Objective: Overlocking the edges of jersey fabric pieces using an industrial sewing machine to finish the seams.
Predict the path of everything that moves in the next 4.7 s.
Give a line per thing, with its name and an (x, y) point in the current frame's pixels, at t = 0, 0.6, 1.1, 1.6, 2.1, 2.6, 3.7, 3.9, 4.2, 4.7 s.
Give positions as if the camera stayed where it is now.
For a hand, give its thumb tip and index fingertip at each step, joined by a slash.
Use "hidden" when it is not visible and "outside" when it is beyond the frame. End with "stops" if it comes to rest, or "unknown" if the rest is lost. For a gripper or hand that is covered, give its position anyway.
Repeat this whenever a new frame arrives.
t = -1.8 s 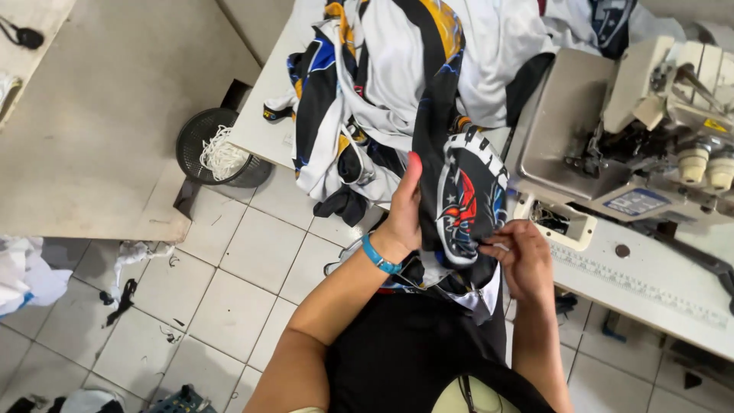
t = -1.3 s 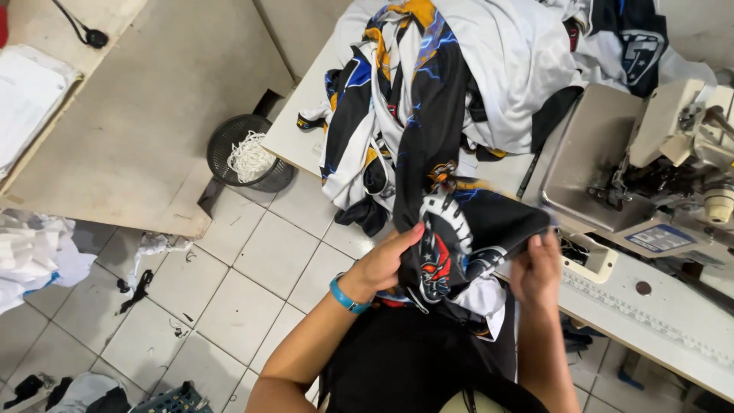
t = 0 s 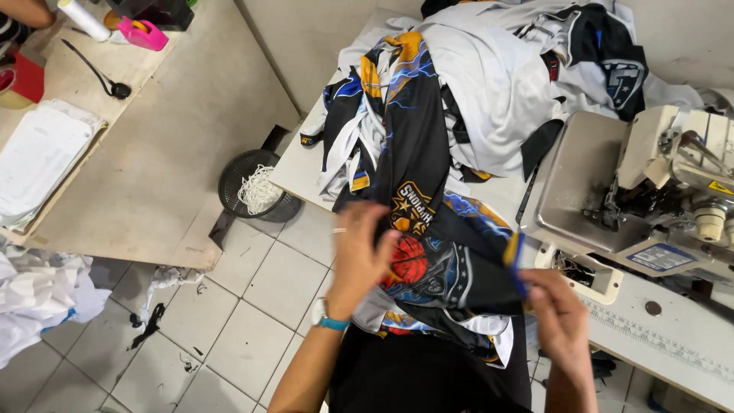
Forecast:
black printed basketball jersey: (422, 224) (429, 231) (472, 220) (475, 214) (478, 215) (469, 217) (472, 211) (473, 204) (470, 203) (471, 213)
left hand: (397, 234)/(388, 215) (454, 251)/(465, 251) (584, 197)/(602, 187) (564, 230)/(567, 228) (578, 220)/(582, 218) (584, 241)/(585, 223) (595, 254)/(597, 238) (598, 242)/(598, 228) (590, 223)/(585, 219) (479, 242)/(471, 221)
right hand: (530, 293)/(519, 278) (535, 320)/(533, 297) (569, 304)/(572, 298) (555, 297)/(563, 284) (538, 301)/(538, 291) (537, 306)/(528, 303) (545, 297)/(546, 293) (551, 287)/(550, 282) (556, 277)/(556, 270) (539, 297)/(543, 305)

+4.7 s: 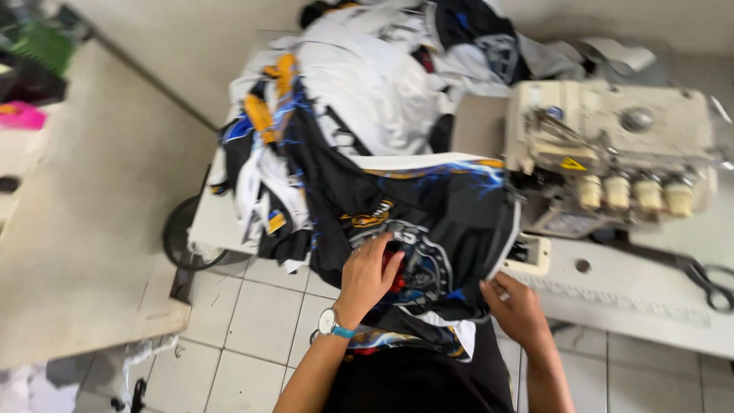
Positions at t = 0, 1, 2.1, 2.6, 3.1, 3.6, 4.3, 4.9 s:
black printed basketball jersey: (396, 224) (406, 204) (402, 211) (404, 217) (400, 211) (398, 205) (390, 184) (402, 180)
left hand: (405, 255)/(393, 235) (404, 206)/(379, 166) (423, 215)/(421, 205) (507, 259)/(508, 235) (505, 228)/(505, 207) (507, 239)/(505, 220) (501, 178)/(502, 163) (508, 250)/(508, 237)
right hand: (482, 286)/(488, 293) (473, 298)/(464, 284) (479, 296)/(471, 287) (489, 327)/(482, 330) (496, 304)/(499, 289) (492, 281)/(487, 278) (497, 259)/(491, 258) (503, 265)/(490, 262)

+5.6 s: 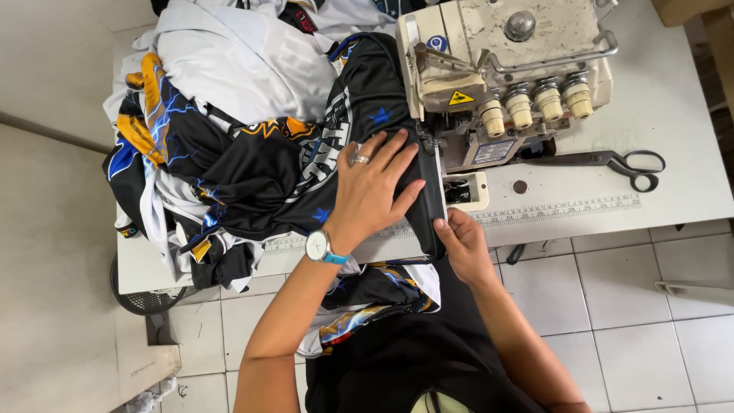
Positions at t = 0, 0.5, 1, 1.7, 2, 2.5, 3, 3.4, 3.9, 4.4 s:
black printed basketball jersey: (315, 161) (304, 161) (289, 156) (278, 151) (279, 155) (286, 162) (308, 187) stops
left hand: (424, 179)/(416, 147) (414, 144)/(406, 105) (404, 107)/(393, 67) (384, 50)/(365, 42) (362, 42)/(344, 23) (399, 256)/(384, 225) (411, 291)/(409, 294) (419, 298)/(418, 309) (414, 282)/(415, 290) (437, 234)/(433, 203)
right hand: (436, 219)/(430, 228) (436, 206)/(429, 214) (435, 207)/(421, 211) (435, 198)/(423, 201) (429, 205)/(418, 202) (432, 209)/(415, 205) (442, 238)/(422, 242) (470, 229)/(441, 219) (444, 231)/(438, 227) (439, 223)/(445, 191)

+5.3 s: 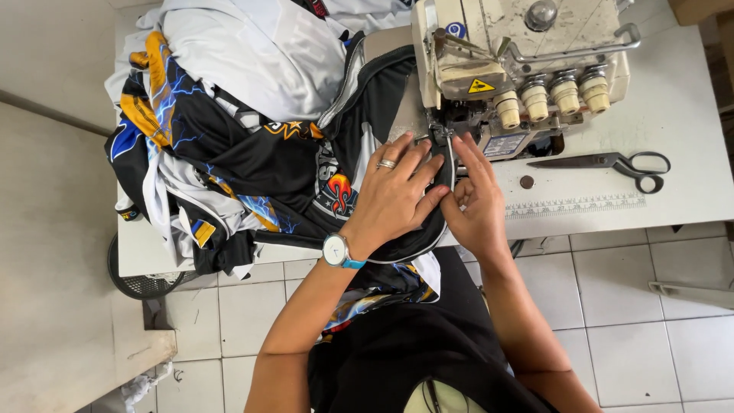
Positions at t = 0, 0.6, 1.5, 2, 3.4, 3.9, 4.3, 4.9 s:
black printed basketball jersey: (321, 172) (324, 169) (318, 172) (351, 195) (355, 195) (361, 199) (365, 191) (342, 180)
left hand: (449, 187)/(443, 159) (434, 206)/(431, 200) (404, 219)/(392, 208) (462, 312)/(452, 291) (412, 240)/(413, 224) (419, 251)/(415, 226) (415, 223)/(407, 196) (401, 175)/(386, 167)
right hand: (454, 191)/(465, 141) (450, 214)/(443, 208) (445, 198)/(441, 199) (448, 227)/(442, 218) (424, 265)/(414, 257) (450, 268)/(439, 265) (454, 242)/(447, 247) (443, 208)/(438, 211)

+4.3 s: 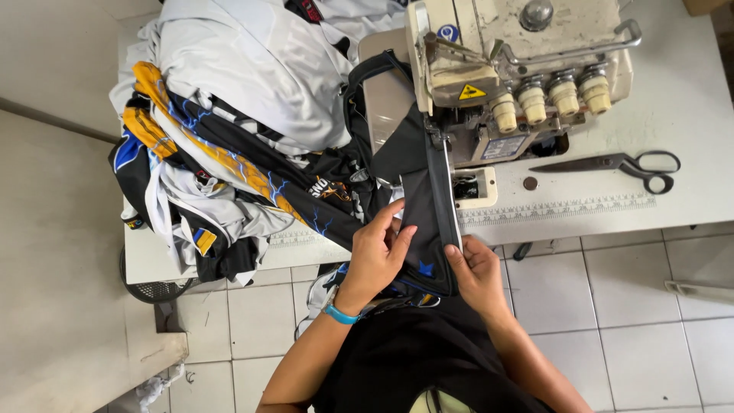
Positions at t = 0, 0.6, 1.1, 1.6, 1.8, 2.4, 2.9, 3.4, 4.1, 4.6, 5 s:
black printed basketball jersey: (361, 195) (338, 185) (348, 182) (363, 216) (362, 216) (365, 207) (349, 193) (372, 180) (387, 170) (352, 180) (359, 172)
left hand: (412, 227)/(403, 200) (396, 179)/(381, 172) (383, 217)/(381, 209) (383, 256)/(384, 258) (342, 239)/(341, 247) (343, 173)/(336, 177) (430, 187)/(426, 159) (428, 212)/(419, 194) (348, 181)/(347, 177) (411, 206)/(407, 187) (436, 208)/(431, 178)
right hand: (453, 245)/(446, 250) (441, 211)/(436, 214) (433, 226)/(420, 221) (424, 252)/(419, 262) (438, 267)/(432, 272) (448, 239)/(444, 243) (440, 214)/(433, 214) (437, 235)/(435, 238) (458, 227)/(452, 235) (434, 262)/(436, 264) (436, 264)/(432, 267)

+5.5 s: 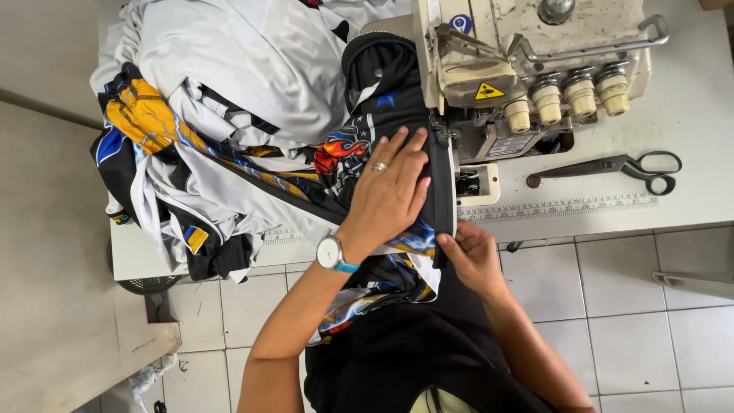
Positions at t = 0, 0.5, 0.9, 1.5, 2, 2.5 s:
black printed basketball jersey: (358, 161) (359, 140) (359, 135) (360, 126) (332, 126) (332, 141)
black scissors: (620, 164) (620, 164) (620, 164) (620, 164) (613, 176) (553, 214)
left hand: (435, 177)/(428, 155) (448, 198)/(448, 185) (452, 208)/(450, 180) (437, 188)/(441, 156) (406, 151)/(400, 118) (372, 151)/(367, 133)
right hand: (437, 234)/(432, 237) (440, 203)/(434, 207) (439, 192)/(430, 197) (492, 202)/(483, 194) (570, 193)/(557, 162) (489, 180)/(497, 179)

